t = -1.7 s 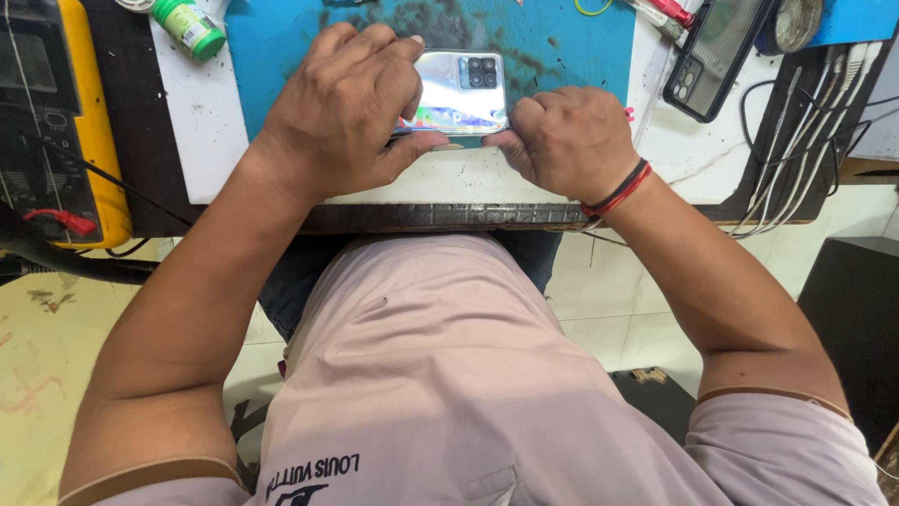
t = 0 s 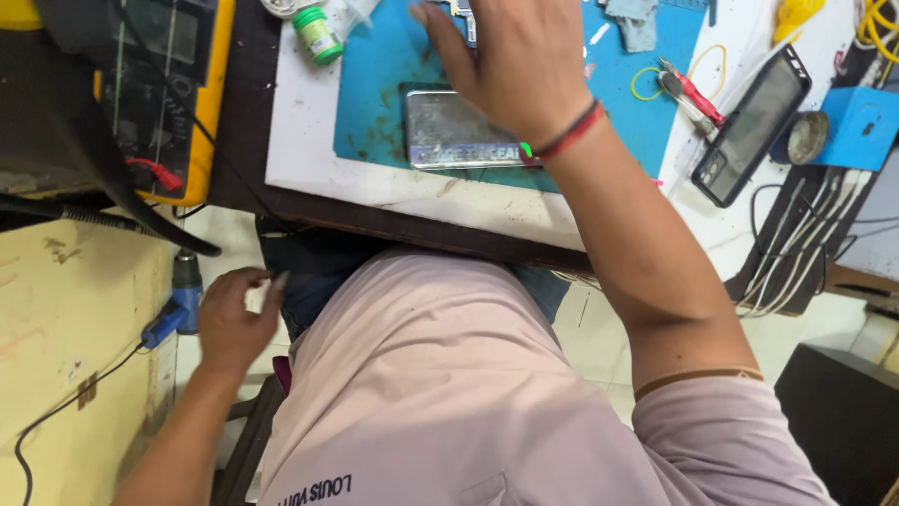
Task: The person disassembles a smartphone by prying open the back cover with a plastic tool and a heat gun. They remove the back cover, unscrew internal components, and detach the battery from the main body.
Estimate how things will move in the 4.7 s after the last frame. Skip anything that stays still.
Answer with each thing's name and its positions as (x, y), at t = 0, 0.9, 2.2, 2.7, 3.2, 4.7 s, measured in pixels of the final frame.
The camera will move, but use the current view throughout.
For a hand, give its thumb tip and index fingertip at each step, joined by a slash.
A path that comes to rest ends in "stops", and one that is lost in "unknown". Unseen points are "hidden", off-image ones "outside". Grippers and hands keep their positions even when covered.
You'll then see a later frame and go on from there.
blue heat gun: (181, 298) (181, 298) hidden (274, 390) (370, 352) (618, 170)
left hand: (276, 286)/(263, 277) (123, 403)/(58, 435) unknown

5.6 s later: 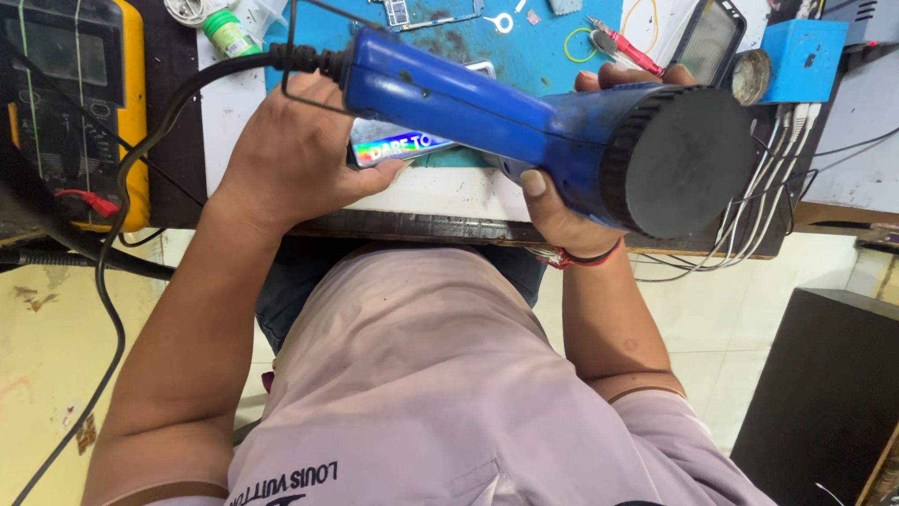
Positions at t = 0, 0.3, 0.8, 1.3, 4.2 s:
smartphone body: (410, 135) (407, 134) (420, 127) (423, 124) (423, 120)
silver phone back cover: (407, 136) (404, 134) (420, 124) (423, 122) (423, 117)
blue heat gun: (590, 148) (592, 142) (609, 106) (604, 110) (563, 30)
left hand: (397, 168)/(355, 128) (397, 168)/(362, 121) (427, 174)/(399, 77) (429, 164)/(400, 84) (435, 161)/(406, 74)
right hand: (529, 171)/(677, 81) (535, 167)/(698, 78) (561, 138)/(723, 57) (552, 136)/(702, 58) (544, 4)/outside

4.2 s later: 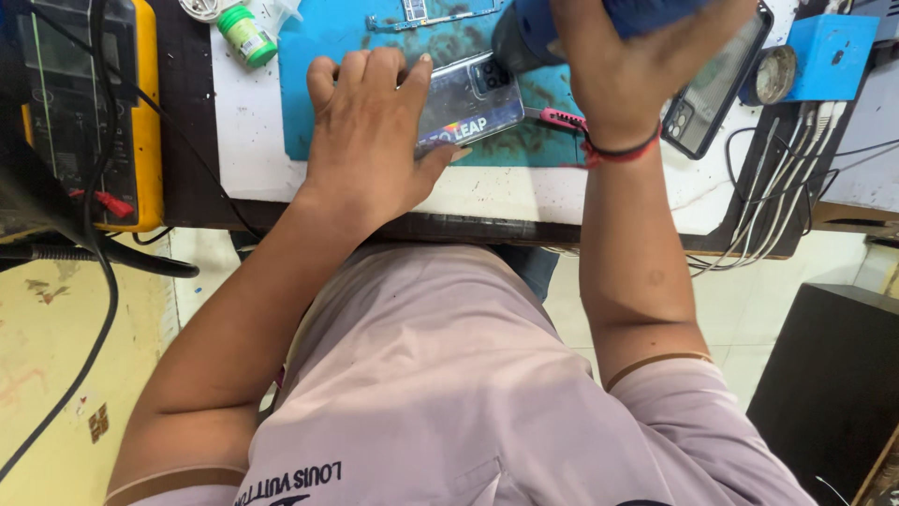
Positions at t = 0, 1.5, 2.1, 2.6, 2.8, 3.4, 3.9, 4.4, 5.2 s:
smartphone body: (447, 110) (443, 116) (456, 79) (469, 67) (451, 108) stops
silver phone back cover: (447, 107) (443, 113) (456, 76) (469, 65) (451, 106) stops
blue heat gun: (590, 17) (643, 77) (588, 139) (605, 141) (568, 168) (615, 145) (653, 121) (622, 66) (248, 196)
black camera lens cover: (487, 76) (494, 78) (499, 71) stops
left hand: (452, 152)/(425, 62) (454, 166)/(425, 67) (453, 153)/(422, 81) (433, 155)/(417, 83) (437, 137)/(408, 61) (397, 101)/(386, 55) (367, 119)/(375, 69) (397, 196)/(444, 163) (187, 294)/(171, 198)
right hand: outside (593, 108)/(745, 50) (531, 168)/(693, 60) (550, 170)/(730, 79) (527, 197)/(689, 102) (553, 180)/(726, 93) (583, 149)/(774, 75) (561, 96)/(726, 50) (427, 306)/(473, 202)

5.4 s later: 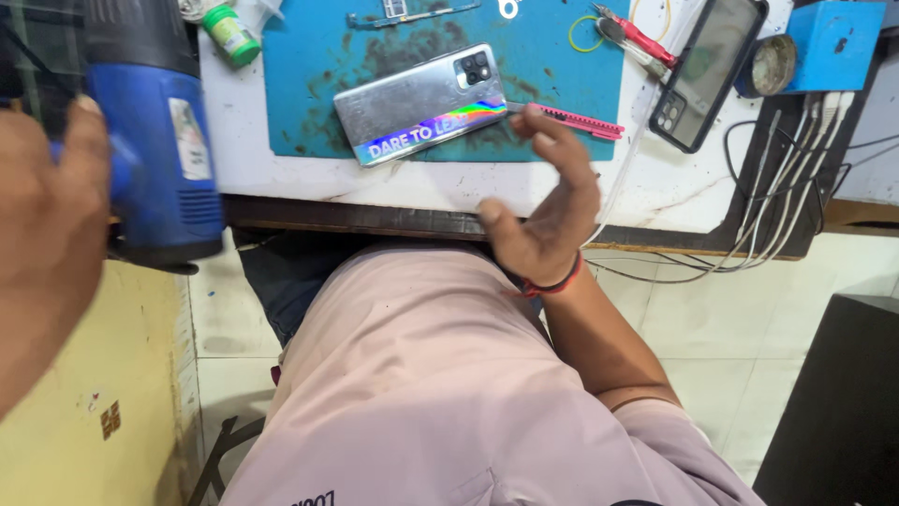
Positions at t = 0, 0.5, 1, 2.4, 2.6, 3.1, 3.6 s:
smartphone body: (420, 105) (420, 105) (437, 101) (451, 125) (452, 110) (479, 130) (454, 102)
silver phone back cover: (420, 104) (420, 104) (437, 97) (452, 93) (449, 67) (475, 65) (468, 28)
blue heat gun: (152, 148) (165, 84) (162, 106) stops
pink utility knife: (576, 121) (538, 106) (529, 112) (536, 84) (562, 66) (591, 78) (591, 78)
left hand: (67, 187)/(65, 126) (162, 211)/(147, 122) (439, 149)/(411, 54) (441, 122)/(414, 77) (440, 99)/(413, 78) (432, 100)/(424, 63) (438, 65)/(423, 56)
right hand: (481, 199)/(537, 137) (526, 125)/(540, 89) (527, 120)/(531, 102) (533, 84)/(540, 74) (540, 92)/(555, 70) (453, 149)/(475, 97) (448, 146)/(478, 90)

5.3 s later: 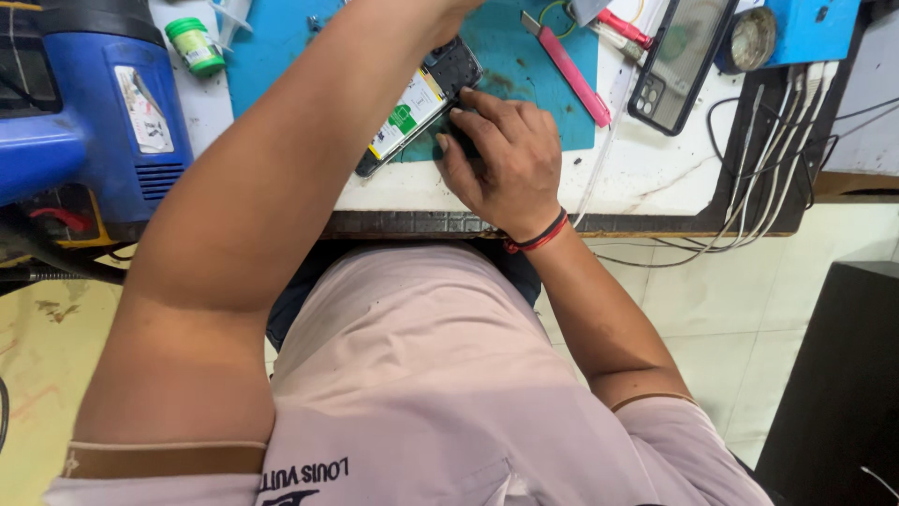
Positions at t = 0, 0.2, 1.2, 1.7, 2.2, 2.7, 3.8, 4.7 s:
smartphone body: (414, 107) (406, 94) (436, 107) (441, 107) (442, 109) (461, 106) (447, 104) (438, 106)
red screwdriver: (622, 28) (622, 28) (622, 28) (622, 28) (622, 28) (622, 28) outside (499, 51)
black camera lens cover: hidden (433, 39) (382, 115) (383, 130) (269, 77) outside stops
right hand: (444, 139)/(455, 113) (448, 136)/(459, 115) (440, 150)/(418, 58) (463, 160)/(483, 76) (467, 155)/(485, 84) (513, 146)/(528, 111) outside (521, 61)/outside

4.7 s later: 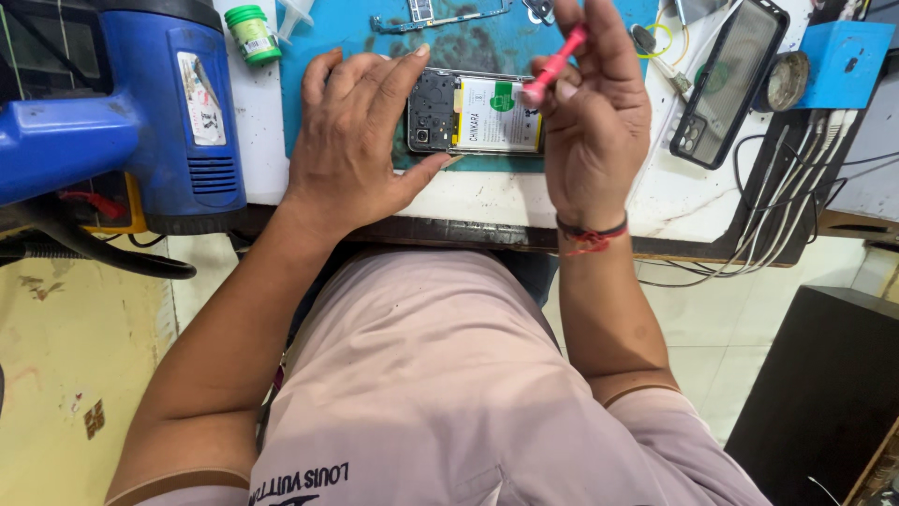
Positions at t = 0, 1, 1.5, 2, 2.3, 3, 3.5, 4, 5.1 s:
smartphone body: (482, 114) (479, 114) (484, 112) (488, 112) (483, 113) (545, 113) stops
red screwdriver: (553, 67) (531, 60) (510, 70) (493, 58) (509, 45) (479, 60) hidden hidden (445, 77)
left hand: (444, 162)/(418, 50) (459, 169)/(428, 45) (459, 166)/(427, 47) (458, 165)/(429, 45) (459, 165)/(430, 46) (395, 83)/(395, 74) (406, 88)/(393, 93) (400, 65)/(401, 51) (425, 127)/(409, 98)
right hand: (575, 79)/(596, 11) (503, 78)/(591, 27) (486, 79)/(527, 43) (499, 59)/(515, 22) (510, 55)/(533, 13) (485, 66)/(519, 22) (427, 78)/(425, 51) (445, 68)/(442, 36) (457, 66)/(457, 26)

